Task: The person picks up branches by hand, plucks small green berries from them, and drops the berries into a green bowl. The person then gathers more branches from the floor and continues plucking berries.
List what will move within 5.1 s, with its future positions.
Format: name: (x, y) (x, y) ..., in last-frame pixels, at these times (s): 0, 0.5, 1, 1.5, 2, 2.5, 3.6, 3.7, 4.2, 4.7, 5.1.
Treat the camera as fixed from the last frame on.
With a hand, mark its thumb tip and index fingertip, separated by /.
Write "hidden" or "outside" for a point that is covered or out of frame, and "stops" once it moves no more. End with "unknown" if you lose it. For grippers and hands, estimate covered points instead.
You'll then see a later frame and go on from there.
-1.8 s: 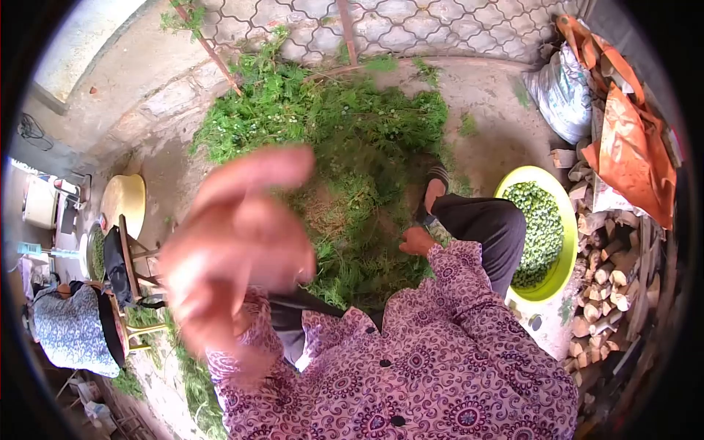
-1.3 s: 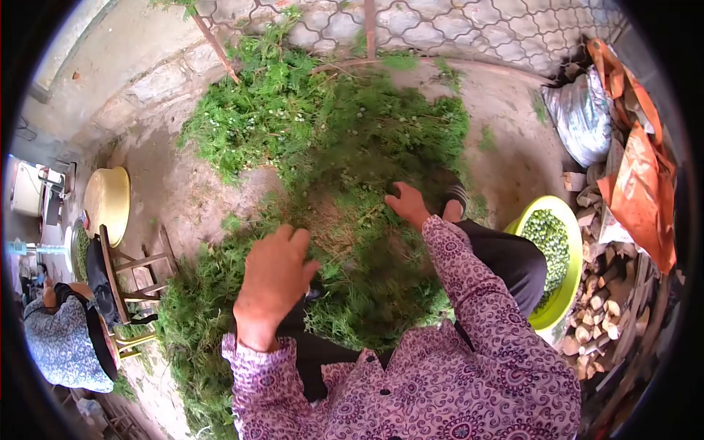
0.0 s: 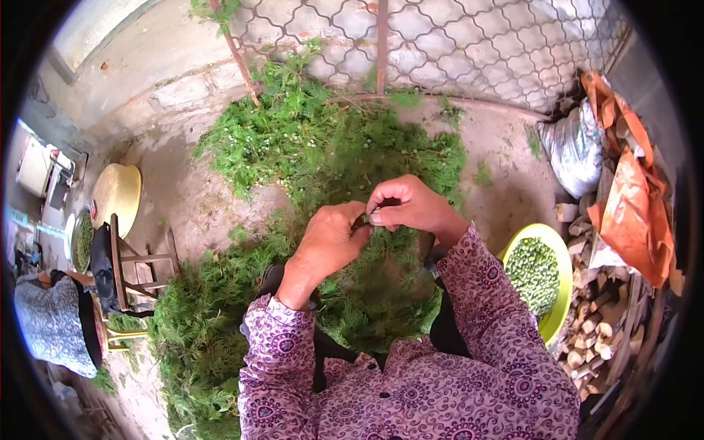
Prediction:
cypress sprig with green berries: (376, 236) (380, 192) (377, 177) (367, 189) (375, 204) (377, 205) (389, 230) (390, 226) (394, 223) (398, 224) (397, 215)
left hand: (370, 229)/(368, 211) (354, 172)/(360, 175) (365, 171)/(375, 175) (343, 169)/(355, 178) (345, 171)/(357, 184) (352, 170)/(363, 183) (379, 215)/(379, 208) (378, 209)/(376, 206) (379, 210)/(378, 203) (388, 221)/(383, 209) (383, 215)/(376, 207)
right hand: (375, 218)/(374, 218) (395, 200)/(398, 193) (374, 190)/(388, 191) (388, 192)/(387, 202) (415, 183)/(410, 182) (400, 210)/(399, 210) (416, 198)/(401, 194) (418, 204)/(401, 195) (411, 200)/(396, 195) (413, 208)/(403, 206) (426, 177)/(417, 173)

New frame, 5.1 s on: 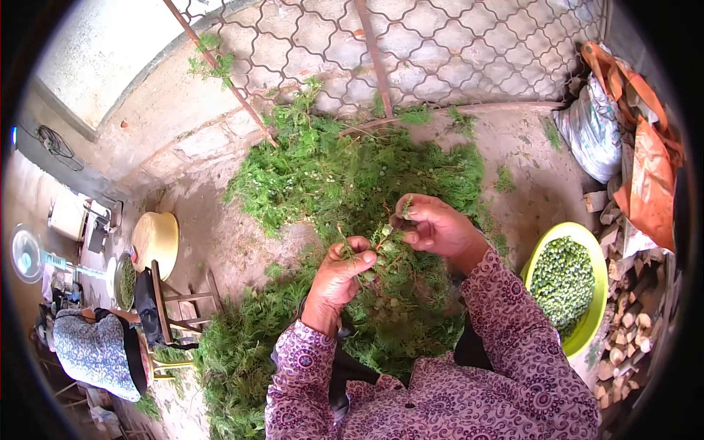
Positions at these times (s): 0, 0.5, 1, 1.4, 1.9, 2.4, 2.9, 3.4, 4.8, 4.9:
cypress sprig with green berries: (387, 253) (393, 254) (396, 252) (390, 252) (391, 250) (377, 240) (371, 239) (368, 238) (384, 242) (388, 236)
handful of green berries: (405, 223) (414, 210) (423, 198) (424, 202) (425, 207) (409, 219) (392, 232) (385, 238) (415, 237) (420, 233)
left hand: (373, 255)/(369, 247) (379, 254)/(375, 246) (380, 253)/(374, 245) (376, 244)/(366, 238) (378, 246)/(366, 237) (369, 238)/(364, 234) (362, 231)/(359, 230) (364, 231)/(362, 231) (351, 226)/(354, 219) (366, 239)/(369, 226)
right hand: (412, 214)/(402, 211) (401, 224)/(398, 221) (418, 196)/(412, 198) (389, 230)/(395, 229) (415, 202)/(413, 211) (376, 235)/(384, 240) (395, 224)/(391, 227) (372, 253)/(383, 242) (399, 222)/(397, 228) (405, 218)/(401, 224)

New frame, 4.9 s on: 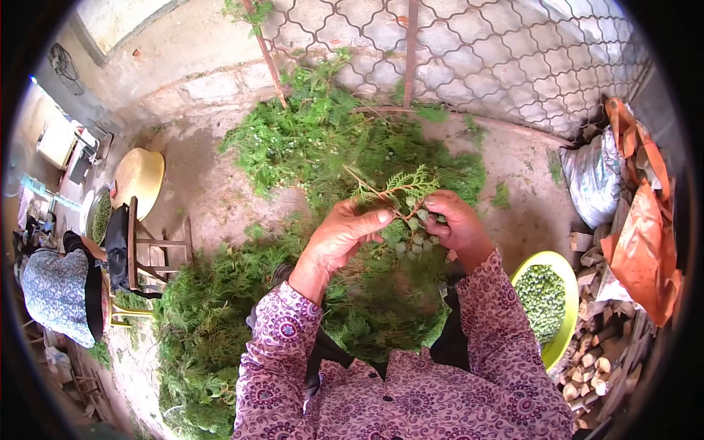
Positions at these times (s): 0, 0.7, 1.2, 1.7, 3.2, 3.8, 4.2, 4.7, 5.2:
cypress sprig with green berries: (407, 214) (401, 218) (380, 186) (390, 183) (380, 181) (386, 189) (381, 187) (385, 186) (389, 194)
handful of green berries: (438, 219) (415, 225) (398, 230) (398, 224) (387, 246) (386, 234) (389, 249) (389, 235) (388, 265)
left hand: (389, 211)/(389, 200) (398, 223)/(394, 211) (358, 185)/(358, 183) (364, 184)/(370, 186) (352, 183)/(363, 187) (365, 190)/(375, 201) (356, 187)/(367, 198) (368, 194)/(366, 199) (367, 194)/(373, 199)
right hand: (427, 201)/(421, 206) (424, 197)/(420, 199) (397, 218)/(391, 229) (397, 202)/(384, 215) (379, 228)/(370, 233) (379, 214)/(374, 218) (383, 229)/(369, 236) (386, 204)/(376, 211) (379, 251)/(370, 257)

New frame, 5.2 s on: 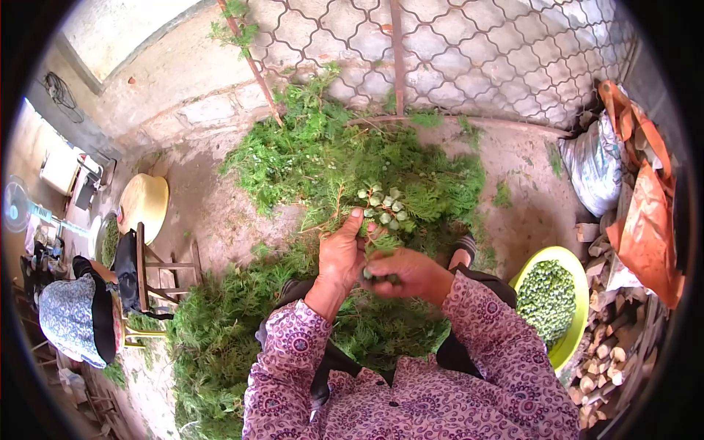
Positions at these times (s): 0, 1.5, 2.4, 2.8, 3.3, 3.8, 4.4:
cypress sprig with green berries: (380, 208) (353, 230) (353, 243) (352, 257) (352, 270) (327, 266) (321, 264)
handful of green berries: (383, 278) hidden (399, 272) hidden hidden hidden hidden
left hand: (358, 210)/(364, 214) (360, 228)/(361, 236) (339, 229)/(343, 238) (344, 246)/(350, 248) (350, 276)/(354, 264) (319, 263)/(322, 258) (308, 257)/(309, 251)
right hand: (373, 265)/(365, 271) (365, 263)/(361, 245) (406, 262)/(402, 259) (367, 263)/(370, 256) (367, 264)/(371, 270) (531, 242)/(520, 240) (576, 281)/(575, 280)

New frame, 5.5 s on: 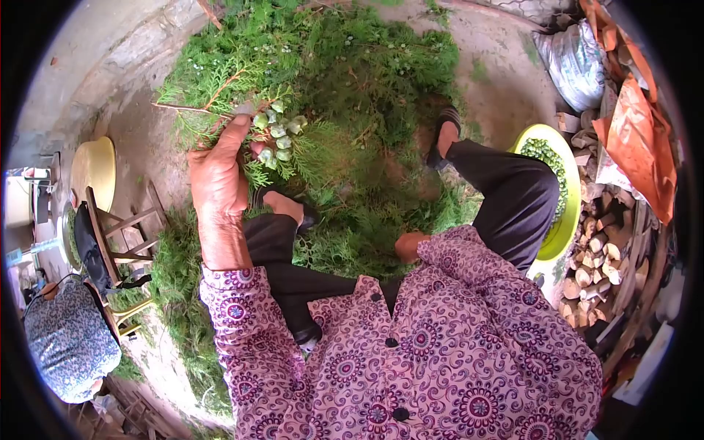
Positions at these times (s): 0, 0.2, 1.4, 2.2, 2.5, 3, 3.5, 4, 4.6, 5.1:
cypress sprig with green berries: (269, 130) (267, 129) (323, 152) (415, 215) (424, 212) (405, 210) (427, 204) (412, 220) (416, 211) (413, 206)
left hand: (241, 120)/(235, 109) (240, 119)/(234, 108) (307, 148)/(308, 140) (407, 216)/(406, 206) (432, 212)/(426, 197) (394, 204)/(395, 200) (427, 202)/(429, 201) (399, 202)/(398, 204) (402, 197)/(402, 200) (420, 205)/(415, 204)
right hand: (408, 258)/(409, 254) (409, 269)/(407, 261) (424, 169)/(414, 169) (443, 228)/(425, 226) (444, 217)/(425, 215) (462, 182)/(452, 180) (445, 218)/(435, 213) (463, 198)/(448, 195) (444, 220)/(421, 211) (431, 198)/(420, 194)

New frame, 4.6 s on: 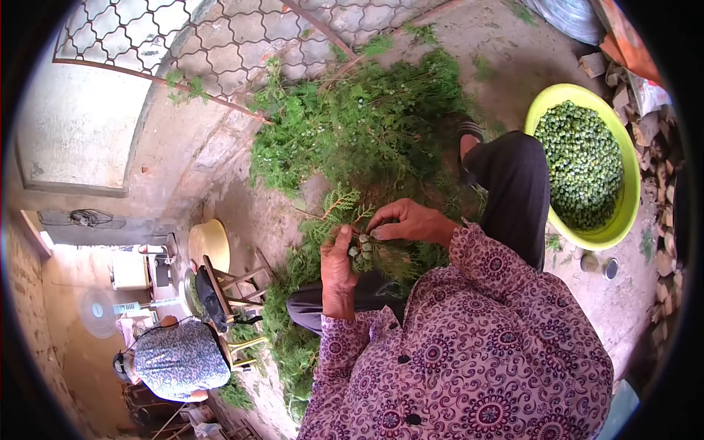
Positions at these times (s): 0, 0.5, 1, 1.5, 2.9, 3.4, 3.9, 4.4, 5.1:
cypress sprig with green berries: (361, 234) (363, 232) (364, 238) (366, 237) (368, 226) (359, 227) (366, 223) (355, 228) (361, 211)
left hand: (347, 228)/(351, 230) (362, 230)/(364, 229) (350, 233)/(352, 234) (360, 231)/(361, 232) (360, 223)/(364, 223) (348, 223)/(351, 222) (359, 222)/(361, 222) (339, 223)/(346, 222) (363, 216)/(370, 216)
right hand: (377, 236)/(371, 233) (377, 222)/(379, 221) (384, 211)/(379, 214) (378, 227)/(374, 225) (382, 220)/(380, 222) (384, 219)/(382, 218) (382, 230)/(385, 232) (392, 219)/(389, 225) (378, 222)/(372, 227)

